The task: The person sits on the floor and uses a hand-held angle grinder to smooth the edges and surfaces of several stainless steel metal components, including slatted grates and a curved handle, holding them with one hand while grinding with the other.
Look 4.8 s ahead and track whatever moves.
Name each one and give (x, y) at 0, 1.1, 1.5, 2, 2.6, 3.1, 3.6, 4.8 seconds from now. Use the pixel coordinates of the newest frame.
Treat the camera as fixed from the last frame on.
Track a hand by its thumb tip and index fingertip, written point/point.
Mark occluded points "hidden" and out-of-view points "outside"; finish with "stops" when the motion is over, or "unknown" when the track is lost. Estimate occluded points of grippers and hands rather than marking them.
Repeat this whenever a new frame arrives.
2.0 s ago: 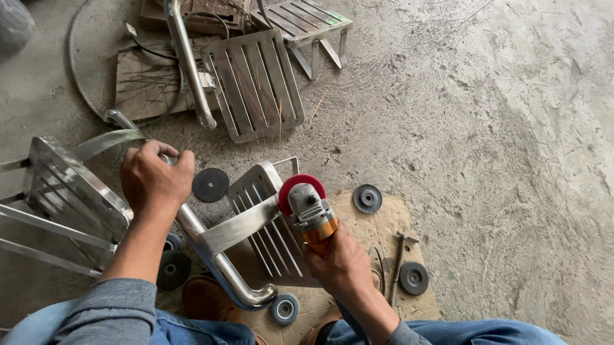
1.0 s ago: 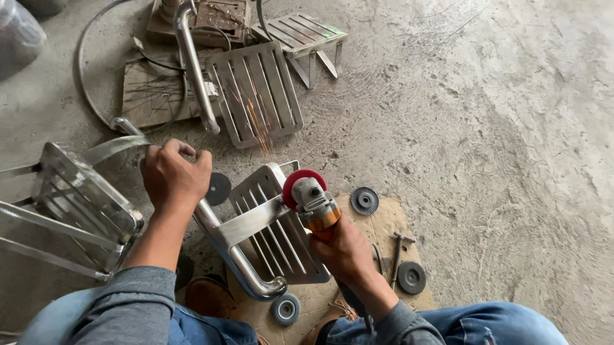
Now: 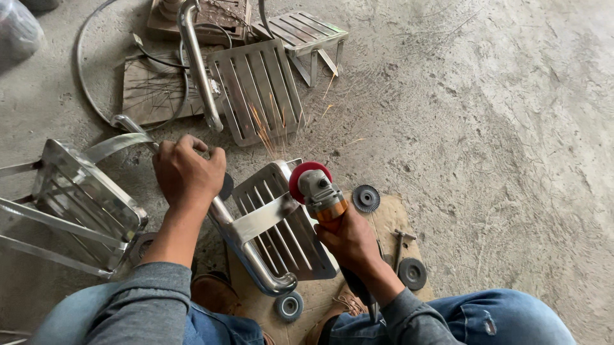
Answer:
orange angle grinder with red disc: (329, 211) (332, 218) (329, 219) (326, 216) (328, 226) (332, 235) (340, 243) (515, 177)
slatted steel rack with curved tube handle: (269, 220) (267, 223) (266, 223) (266, 222) (266, 222) (270, 222) (277, 224) (292, 253)
left hand: (213, 156)/(205, 154) (213, 156)/(205, 155) (209, 154)/(205, 155) (206, 153)/(201, 154) (207, 152)/(202, 152) (214, 150)/(210, 151) (231, 143)/(226, 148) (247, 163)/(241, 154)
right hand: (314, 231)/(333, 214) (312, 237)/(327, 219) (315, 240)/(321, 219) (315, 237)/(322, 218) (313, 246)/(325, 230) (318, 254)/(333, 237) (318, 255)/(339, 242) (486, 176)/(496, 170)

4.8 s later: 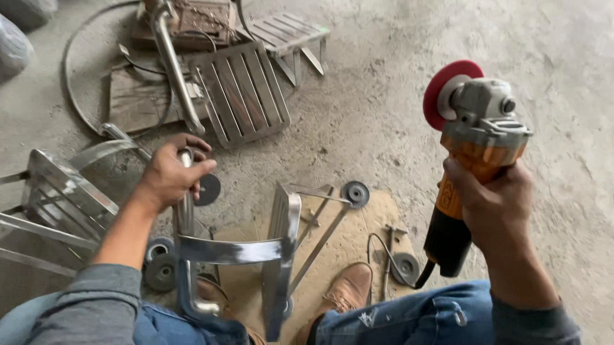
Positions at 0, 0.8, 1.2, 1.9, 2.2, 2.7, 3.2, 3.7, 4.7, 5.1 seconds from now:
orange angle grinder with red disc: (475, 161) (462, 171) (462, 170) (456, 219) (402, 273) (393, 255) (389, 244) (387, 236) (386, 244) (386, 248)
slatted steel rack with curved tube handle: (264, 251) (276, 238) (268, 245) (308, 227) stops
left hand: (213, 162)/(207, 154) (245, 174)/(241, 164) (233, 179)/(227, 169) (306, 269)/(295, 270) (329, 301)/(312, 306) (329, 319)/(318, 311) (324, 309)/(314, 303) stops
right hand: (447, 162)/(457, 156) (432, 178)/(447, 169) (431, 178)/(446, 167) (437, 233)/(444, 221) (388, 278)/(397, 266) (380, 264)/(393, 261) (378, 256)/(387, 250) (376, 250)/(387, 229) (375, 258)/(380, 248) (374, 264)/(384, 250)

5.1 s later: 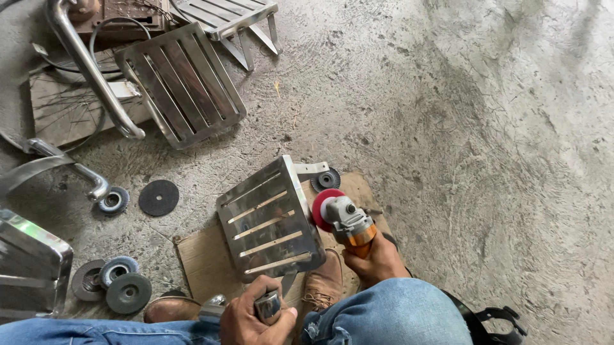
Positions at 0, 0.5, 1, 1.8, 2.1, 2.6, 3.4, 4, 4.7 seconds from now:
orange angle grinder with red disc: (358, 236) (360, 231) (363, 227) (362, 225) (365, 232) (366, 228) (366, 223) (356, 227) (359, 239)
right hand: (346, 254)/(357, 238) (347, 249)/(359, 238) (352, 241)/(360, 229) (351, 239)/(361, 227) (352, 243)/(364, 233) (353, 240)/(365, 230) (351, 237)/(361, 227) (345, 242)/(353, 227) (346, 253)/(352, 239)

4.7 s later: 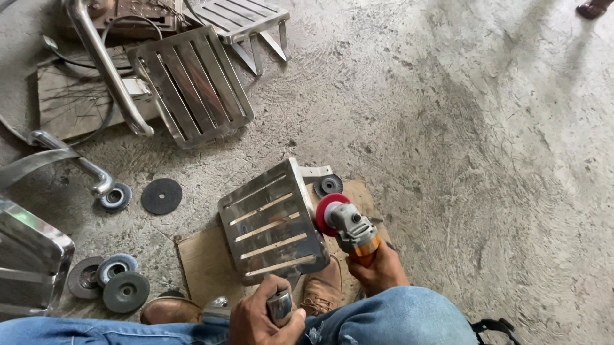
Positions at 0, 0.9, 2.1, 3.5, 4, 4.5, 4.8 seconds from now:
orange angle grinder with red disc: (363, 244) (358, 238) (366, 267) (365, 258) (351, 246) (367, 280) (374, 273)
slatted steel rack with curved tube handle: (272, 228) (271, 227) (270, 230) (280, 229) (269, 220) (268, 220) (271, 213)
left hand: (301, 310)/(290, 301) (294, 313)/(284, 304) (291, 312)/(281, 306) (270, 173)/(256, 168) (254, 139)/(245, 132) (291, 117)/(283, 97) (303, 106)/(294, 86)
right hand: (349, 257)/(356, 245) (343, 252)/(348, 236) (349, 279)/(354, 257) (352, 280)/(351, 254) (336, 259)/(337, 244) (350, 290)/(360, 268) (357, 278)/(369, 268)

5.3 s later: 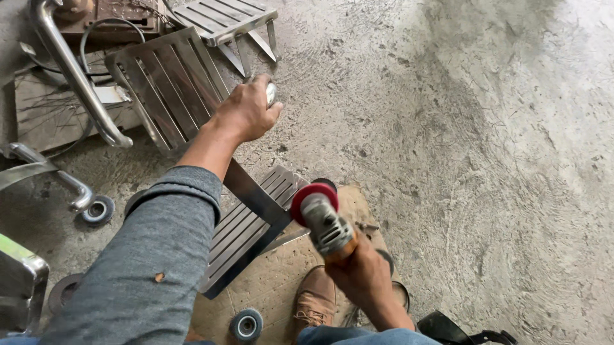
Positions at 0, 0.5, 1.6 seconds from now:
right hand: (331, 266)/(349, 225) (328, 252)/(351, 227) (330, 266)/(350, 230)

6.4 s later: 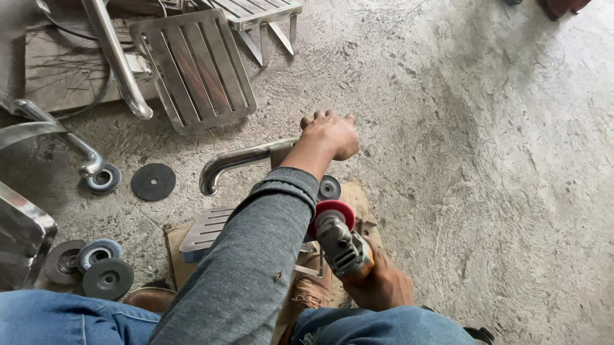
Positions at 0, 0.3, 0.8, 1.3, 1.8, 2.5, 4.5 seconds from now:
orange angle grinder with red disc: hidden (367, 255) (361, 264) (362, 263) (352, 259) (344, 258) (390, 192)
slatted steel rack with curved tube handle: (213, 228) (209, 230) (293, 224) (294, 224) (292, 227) (293, 231) (289, 233)
left hand: (350, 136)/(350, 114) (355, 134)/(351, 116) (352, 136)/(347, 116) (355, 144)/(353, 124) (354, 150)/(350, 128) (355, 158)/(350, 136) (277, 320)/(263, 343)

